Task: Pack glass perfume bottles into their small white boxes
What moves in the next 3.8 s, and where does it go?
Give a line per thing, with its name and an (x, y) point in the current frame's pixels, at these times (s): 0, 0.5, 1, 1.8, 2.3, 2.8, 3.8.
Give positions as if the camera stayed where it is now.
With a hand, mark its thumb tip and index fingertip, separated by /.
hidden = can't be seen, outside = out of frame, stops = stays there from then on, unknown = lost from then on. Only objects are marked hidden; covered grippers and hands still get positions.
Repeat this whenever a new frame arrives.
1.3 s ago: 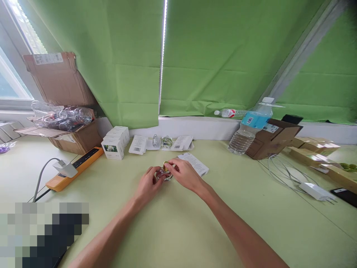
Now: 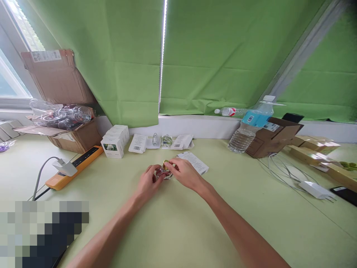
small white perfume box: (194, 163) (194, 163) (189, 164) (189, 163) (185, 153) (176, 158) (169, 170)
left hand: (163, 175)/(164, 170) (162, 174)/(162, 168) (160, 174)/(160, 167) (156, 170)/(152, 163) (156, 168)/(156, 163) (173, 186)/(167, 170) (168, 178)/(166, 169)
right hand: (168, 163)/(172, 174) (167, 169)/(166, 169) (190, 157)/(190, 154) (188, 167)/(193, 157) (184, 161)/(192, 145) (173, 168)/(185, 141) (176, 166)/(175, 155)

